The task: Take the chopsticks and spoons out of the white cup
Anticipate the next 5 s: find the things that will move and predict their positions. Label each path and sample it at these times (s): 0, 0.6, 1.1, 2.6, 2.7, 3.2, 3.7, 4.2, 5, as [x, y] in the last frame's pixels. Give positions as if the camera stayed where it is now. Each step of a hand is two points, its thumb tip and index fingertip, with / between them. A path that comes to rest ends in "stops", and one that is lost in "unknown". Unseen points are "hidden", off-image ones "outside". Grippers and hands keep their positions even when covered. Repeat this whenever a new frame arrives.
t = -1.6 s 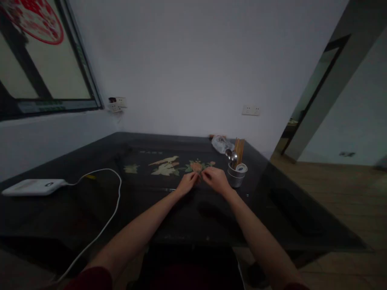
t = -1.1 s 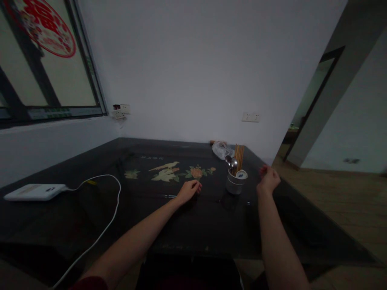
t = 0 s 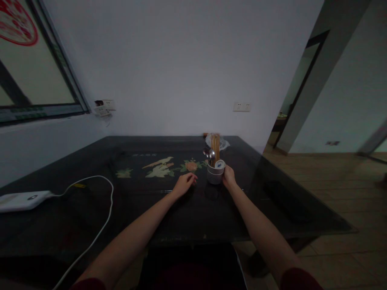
white plastic cup: [215, 174] [201, 176] [197, 176] stops
bunch of wooden chopsticks with a metal spoon: [213, 151] [198, 153] [194, 153] [193, 152] [193, 152] [193, 152] [193, 154] [191, 155] [189, 151]
bunch of chopsticks with white and metal spoons: [218, 157] [203, 159] [199, 159] stops
left hand: [194, 176]/[197, 180] [201, 182]/[196, 167] [199, 182]/[195, 168] [188, 165]/[190, 162] [190, 165]/[193, 162] [194, 162]/[193, 161] [197, 161]/[195, 160] [195, 159]/[193, 160] [193, 152]/[194, 156]
right hand: [222, 164]/[221, 166] [210, 162]/[206, 164] [206, 164]/[202, 166] [195, 183]/[196, 168] stops

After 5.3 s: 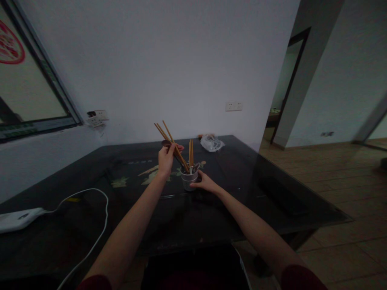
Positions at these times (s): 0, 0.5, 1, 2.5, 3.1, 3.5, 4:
bunch of wooden chopsticks with a metal spoon: [172, 147] [143, 147] hidden [138, 178] [139, 179] [139, 182] [140, 184]
left hand: [174, 143]/[178, 146] [148, 145]/[149, 148] unknown

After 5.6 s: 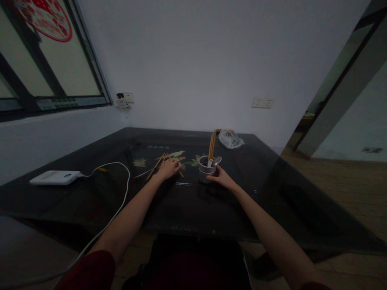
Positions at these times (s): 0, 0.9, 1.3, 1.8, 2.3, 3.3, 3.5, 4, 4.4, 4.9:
bunch of wooden chopsticks with a metal spoon: hidden [158, 167] [167, 163] stops

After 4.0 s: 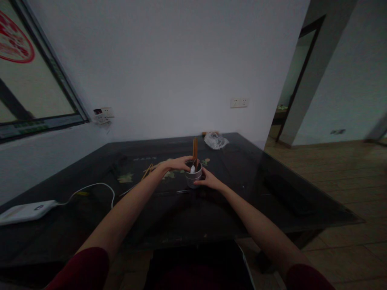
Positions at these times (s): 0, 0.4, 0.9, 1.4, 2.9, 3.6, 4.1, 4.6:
bunch of chopsticks with white and metal spoons: [195, 160] [196, 160] [193, 159] [191, 153] [124, 170] [133, 175] [132, 178] [133, 179]
left hand: [192, 172]/[200, 163] [191, 172]/[198, 168] [195, 167]/[196, 166] [196, 159]/[194, 158] [134, 173]/[127, 173] [140, 175]/[136, 176] [139, 174]/[135, 176] [143, 177]/[138, 177]

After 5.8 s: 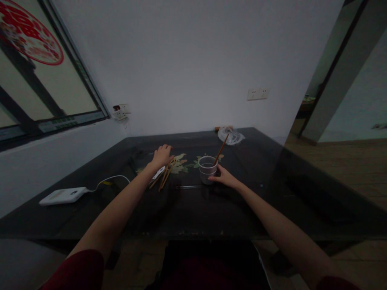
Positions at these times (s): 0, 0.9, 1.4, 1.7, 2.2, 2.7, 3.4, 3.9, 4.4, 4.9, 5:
white plastic cup: [207, 171] [208, 171] [208, 170] [208, 171] [208, 170] [208, 171] [208, 170] [208, 171] [151, 154] [141, 166] [141, 166]
single brown wooden chopstick: [221, 150] [179, 127] [160, 162] [160, 166] [165, 167] [169, 174] stops
left hand: [174, 155]/[172, 149] [180, 126]/[184, 123] [165, 159]/[163, 159] [165, 163]/[163, 162] [169, 165]/[167, 164] [173, 170]/[174, 165] [206, 183]/[206, 165] [212, 182]/[207, 166] [158, 159]/[151, 154] [148, 170]/[139, 166] [149, 171]/[140, 166]
right hand: [209, 179]/[208, 164] [209, 179]/[208, 164] [209, 179]/[208, 164] [209, 179]/[208, 165] [209, 179]/[208, 164] [209, 179]/[208, 164] [209, 180]/[208, 163] [208, 179]/[207, 165] [210, 178]/[206, 168] [209, 178]/[206, 173] [209, 178]/[206, 174]

